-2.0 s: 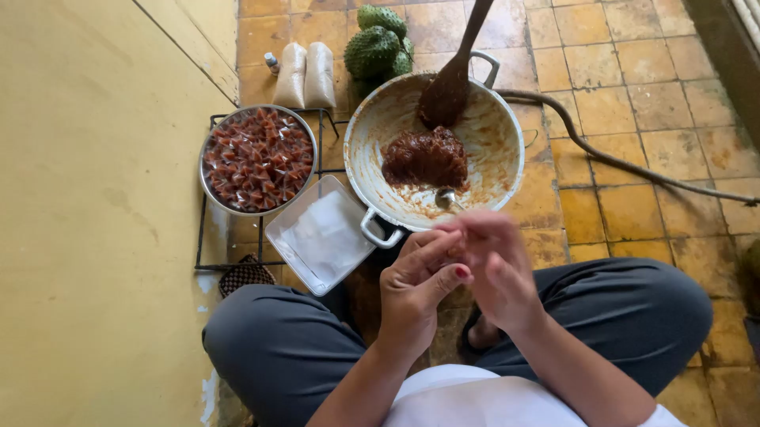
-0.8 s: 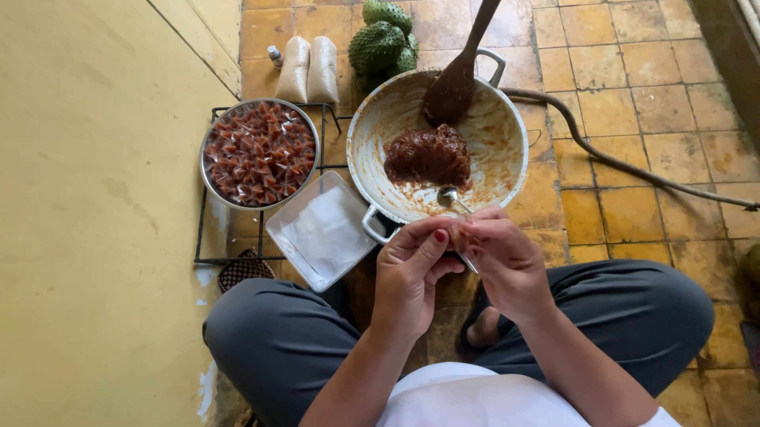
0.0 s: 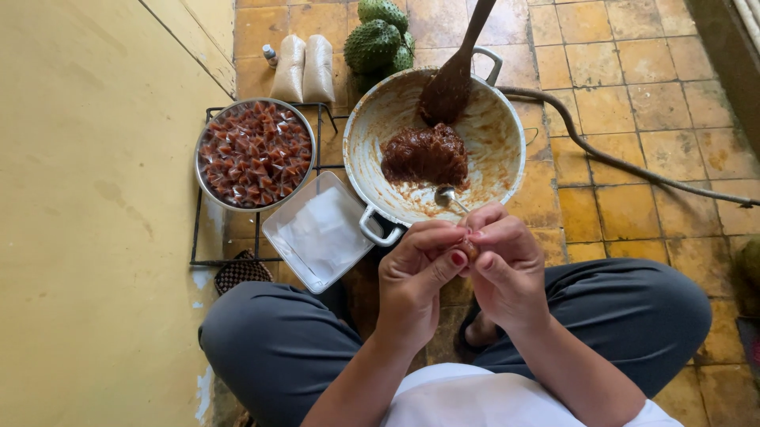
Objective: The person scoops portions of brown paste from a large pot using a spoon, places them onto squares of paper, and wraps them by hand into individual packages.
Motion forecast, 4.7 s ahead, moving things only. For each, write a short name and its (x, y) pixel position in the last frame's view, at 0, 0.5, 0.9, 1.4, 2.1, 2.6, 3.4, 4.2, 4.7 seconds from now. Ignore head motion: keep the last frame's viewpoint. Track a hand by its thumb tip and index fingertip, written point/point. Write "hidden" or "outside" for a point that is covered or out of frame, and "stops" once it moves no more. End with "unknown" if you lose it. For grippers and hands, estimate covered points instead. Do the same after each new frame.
clear wrapper for brown paste: (468, 248) (473, 250) (469, 254) (463, 237) (460, 237) (421, 208) hidden hidden hidden
left hand: (460, 253)/(458, 233) (465, 263)/(462, 251) (456, 254)/(462, 238) (456, 248)/(450, 244) (460, 255)/(453, 249) (415, 206)/(413, 206) (324, 228)/(310, 228) (307, 225)/(309, 224) (317, 232)/(320, 230)
right hand: (482, 255)/(473, 236) (485, 262)/(485, 252) (520, 240)/(482, 212) (481, 247)/(485, 241) (477, 247)/(476, 236) (440, 209)/(441, 194) (457, 188)/(457, 180) (454, 196)/(451, 189) (460, 199)/(459, 195)

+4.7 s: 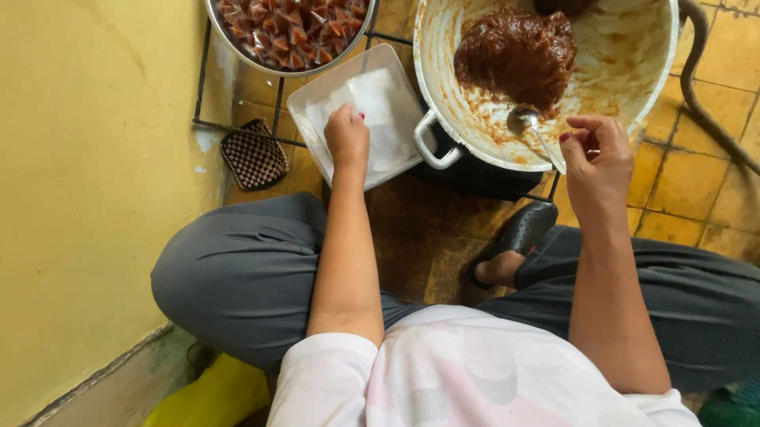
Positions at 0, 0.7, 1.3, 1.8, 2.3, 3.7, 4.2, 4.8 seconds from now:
small metal spoon: (537, 135) (538, 132) (526, 82) (504, 52) (501, 69) (498, 78) (509, 82) (501, 91)
clear wrapper for brown paste: (355, 101) (364, 108) (426, 152) (427, 154) (424, 153) (425, 159) stops
left hand: (353, 117)/(356, 115) (360, 107)/(366, 96) (423, 153)/(421, 161) stops
right hand: (567, 133)/(569, 126) (548, 171)/(560, 160) (556, 112)/(533, 76) (531, 86)/(509, 53) (534, 93)/(507, 68) (531, 112)/(502, 80) (532, 112)/(514, 79) (529, 100)/(504, 84)

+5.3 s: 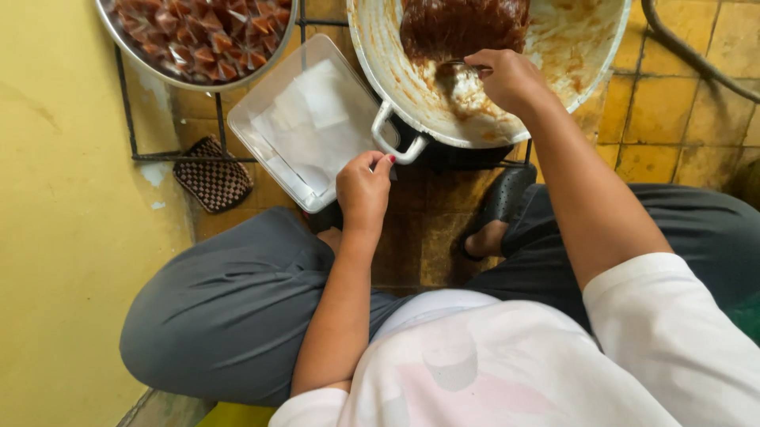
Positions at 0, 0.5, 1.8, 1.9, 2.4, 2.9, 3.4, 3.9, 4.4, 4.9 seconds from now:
small metal spoon: (461, 68) (460, 69) (466, 72) (472, 69) (470, 76) (464, 74) (462, 84) (470, 90) (541, 86) (523, 82)
clear wrapper for brown paste: (391, 159) (391, 161) (393, 158) (391, 160) (392, 158) (391, 158) (392, 157) (391, 157) (413, 163) (439, 181)
left hand: (390, 157)/(390, 169) (389, 156)/(389, 167) (391, 156)/(390, 165) (389, 156)/(390, 166) (389, 154)/(388, 170) (388, 155)/(387, 168) (390, 154)/(389, 164) (389, 153)/(389, 164) (396, 175)/(407, 150) (426, 186)/(432, 157)
right hand: (497, 78)/(466, 61) (486, 81)/(466, 66) (500, 105)/(474, 69) (511, 101)/(480, 63) (503, 108)/(476, 74) (498, 93)/(473, 72) (481, 114)/(467, 78) (509, 118)/(477, 88) (562, 124)/(552, 66) (531, 117)/(524, 83)

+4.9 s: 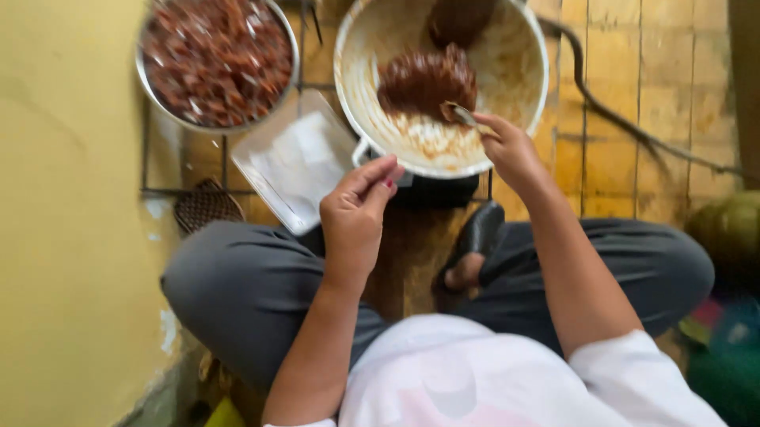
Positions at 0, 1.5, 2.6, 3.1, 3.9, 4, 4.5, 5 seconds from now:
small metal spoon: (470, 121) (446, 121) (454, 129) (455, 108) (465, 170) (467, 174) (468, 181) (464, 180)
clear wrapper for brown paste: (399, 177) (371, 186) (372, 187) (382, 156) (435, 170) (436, 172) (436, 178) (429, 180)
left hand: (389, 182)/(392, 157) (366, 185)/(369, 195) (367, 185)/(368, 192) (380, 167)/(383, 146) (435, 177)/(424, 133) (433, 178)/(424, 136) (430, 189)/(423, 148) (422, 188)/(415, 152)
right hand: (480, 148)/(471, 122) (464, 127)/(466, 139) (478, 140)/(473, 145) (475, 144)/(463, 115) (482, 186)/(478, 162) (482, 190)/(479, 165) (476, 193)/(472, 175) (476, 191)/(472, 176)

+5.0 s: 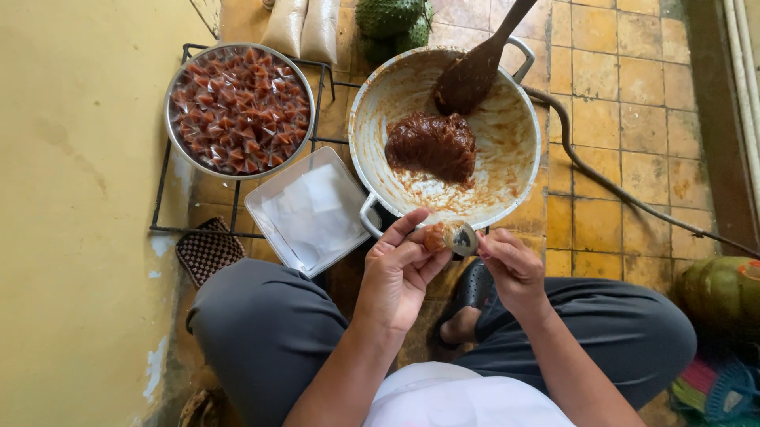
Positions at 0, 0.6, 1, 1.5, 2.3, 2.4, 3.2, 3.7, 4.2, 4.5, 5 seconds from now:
small metal spoon: (468, 241) (469, 172) (456, 200) stops
clear wrapper for brown paste: (436, 240) (402, 201) (409, 206) (454, 238) (467, 257) (467, 256) (487, 290) (486, 295) (476, 270) (474, 281) (471, 284)
left hand: (430, 247)/(424, 212) (391, 218)/(387, 194) (391, 219)/(392, 202) (434, 230)/(438, 227) (477, 273)/(472, 240) (473, 270)/(471, 238) (479, 300)/(483, 273) (486, 308)/(486, 275) (473, 277)/(468, 245) (463, 268)/(474, 256) (462, 254)/(468, 261)
right hand: (478, 252)/(476, 238) (480, 184)/(487, 182) (446, 203)/(431, 215) (474, 248)/(464, 226) (497, 265)/(482, 218) (498, 277)/(492, 229) (513, 295)/(474, 230) (514, 296)/(463, 230) (488, 291)/(493, 255) (487, 278)/(487, 272) (480, 265)/(480, 270)

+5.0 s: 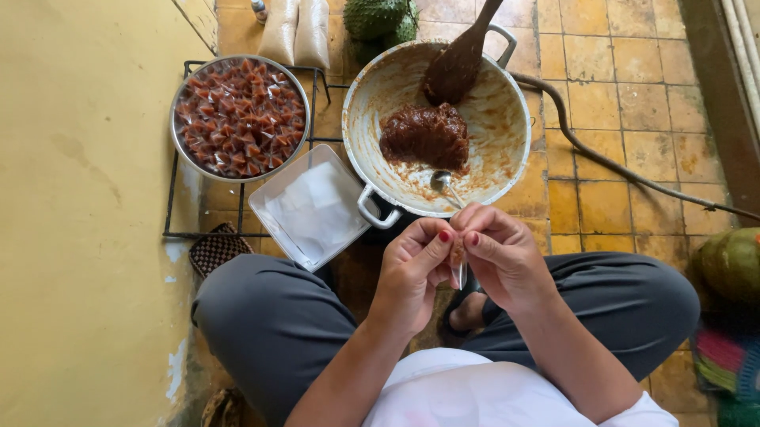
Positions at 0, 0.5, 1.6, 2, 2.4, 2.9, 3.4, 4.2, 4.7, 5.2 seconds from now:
clear wrapper for brown paste: (458, 257) (457, 235) (509, 228) (532, 240) (533, 234) (511, 229) (512, 227) (481, 212) (491, 213) (509, 214)
left hand: (448, 230)/(455, 237) (437, 221)/(440, 219) (497, 234)/(495, 210) (518, 251)/(520, 233) (524, 245)/(524, 230) (499, 237)/(496, 214) (514, 243)/(507, 225) (466, 216)/(462, 191) (473, 214)/(469, 194) (491, 219)/(493, 197)
right hand: (464, 237)/(466, 243) (473, 231)/(471, 211) (523, 239)/(520, 219) (549, 254)/(545, 238) (542, 242)/(550, 238) (523, 226)/(516, 217) (526, 239)/(509, 228) (494, 210)/(497, 205) (509, 211)/(512, 215) (528, 220)/(523, 204)

